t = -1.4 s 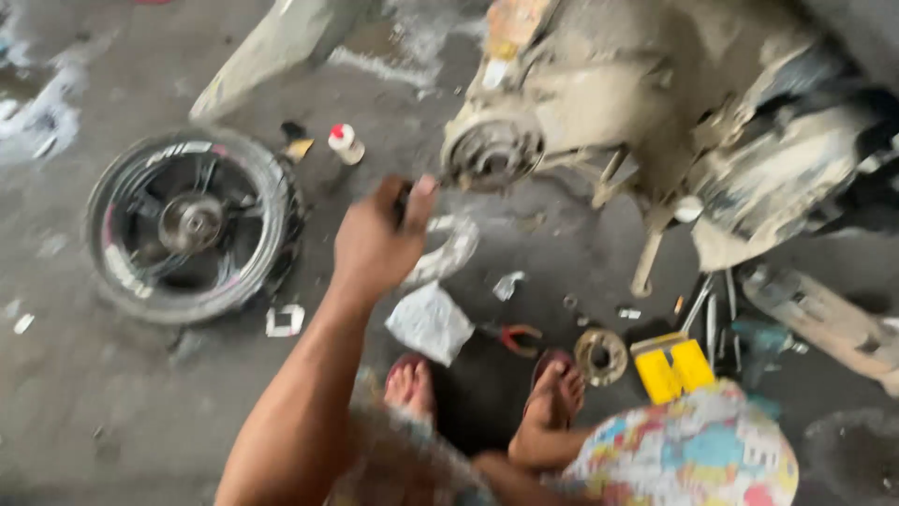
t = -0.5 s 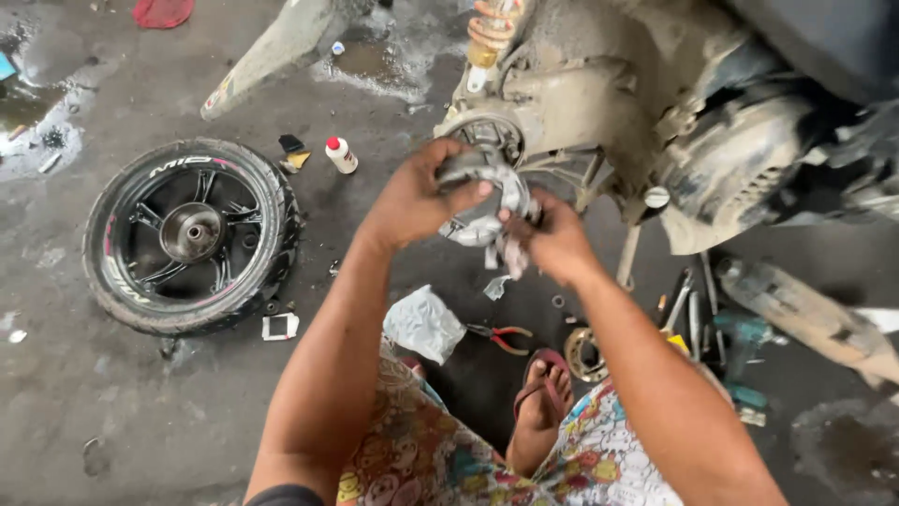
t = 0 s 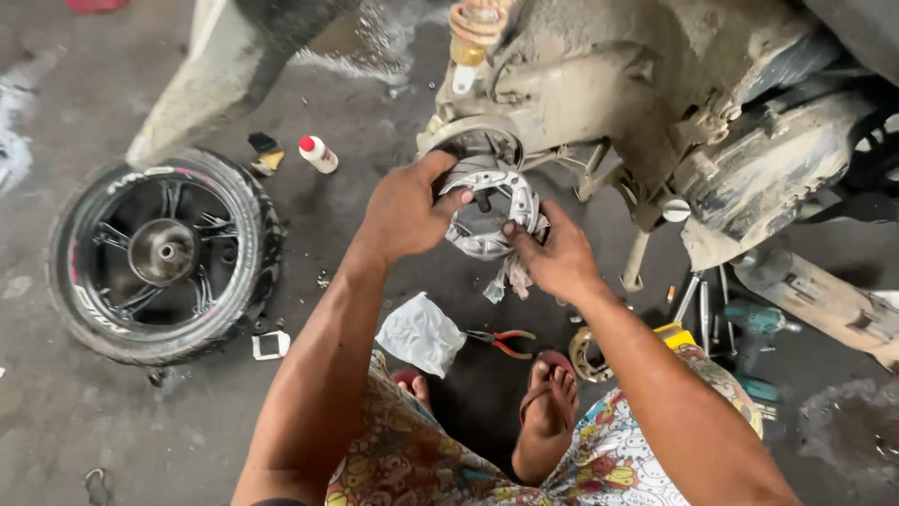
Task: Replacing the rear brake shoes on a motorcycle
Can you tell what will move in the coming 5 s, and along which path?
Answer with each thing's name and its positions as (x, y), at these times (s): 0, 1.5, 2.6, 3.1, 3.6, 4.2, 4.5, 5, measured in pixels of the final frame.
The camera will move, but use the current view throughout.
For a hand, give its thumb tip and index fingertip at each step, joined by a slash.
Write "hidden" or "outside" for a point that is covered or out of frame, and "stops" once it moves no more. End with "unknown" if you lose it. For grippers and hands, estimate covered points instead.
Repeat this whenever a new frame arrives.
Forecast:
silver brake shoe set: (489, 208) (489, 197) (473, 193) (489, 187) (483, 178) (476, 183) stops
small dirty pinkish-white rag: (518, 275) (485, 265) (474, 249) (486, 246) (483, 240) (468, 239) stops
left hand: (472, 200)/(459, 173) (480, 190)/(474, 158) (483, 171)/(497, 144) (469, 225)/(523, 150) (475, 221)/(507, 153) (473, 219)/(501, 146) (469, 223)/(506, 148) (450, 228)/(511, 151)
right hand: (504, 228)/(525, 216) (486, 224)/(499, 212) (481, 215)/(498, 193) (486, 210)/(495, 183) (508, 186)/(496, 185) (497, 184)/(491, 184) (486, 194)/(488, 189) (496, 187)/(491, 194)

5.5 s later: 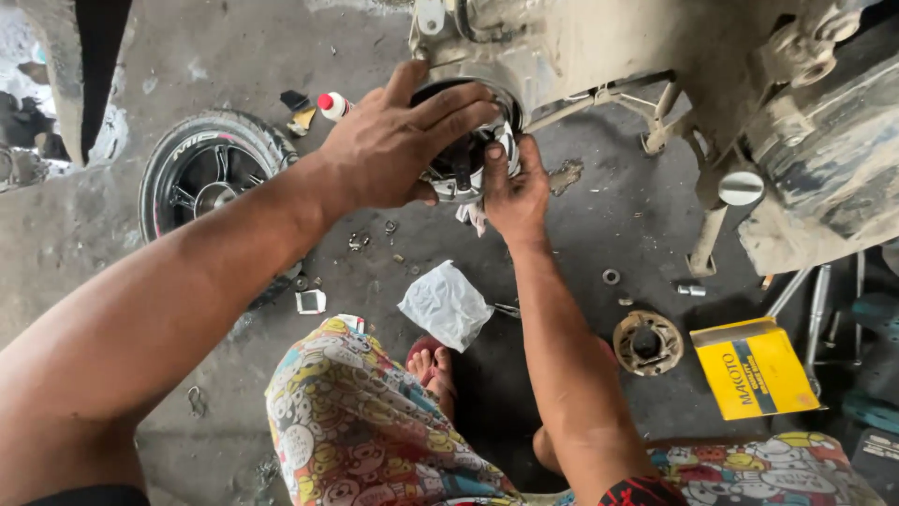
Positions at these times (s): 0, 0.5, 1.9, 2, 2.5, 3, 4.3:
small dirty pinkish-white rag: (472, 215) (478, 218) (485, 219) (482, 227) (484, 244) (476, 224) (482, 238)
left hand: (426, 207)/(490, 106) (434, 203)/(491, 103) (431, 200)/(490, 107) (428, 208)/(480, 103) (446, 184)/(439, 99) (436, 140)/(413, 120) (447, 160)/(401, 114)
right hand: (495, 152)/(498, 155) (496, 151)/(501, 155) (489, 149)/(514, 145) (485, 158)/(513, 152) (481, 167)/(513, 141) (482, 163)/(507, 147) (482, 169)/(500, 136)

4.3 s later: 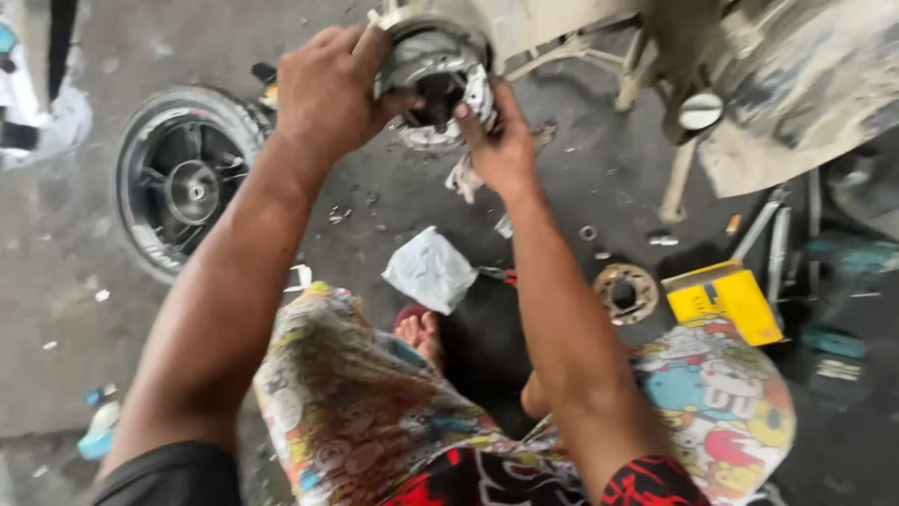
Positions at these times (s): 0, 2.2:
silver brake shoe set: (440, 96) (425, 111)
left hand: (423, 94)/(375, 45) (415, 108)/(406, 68)

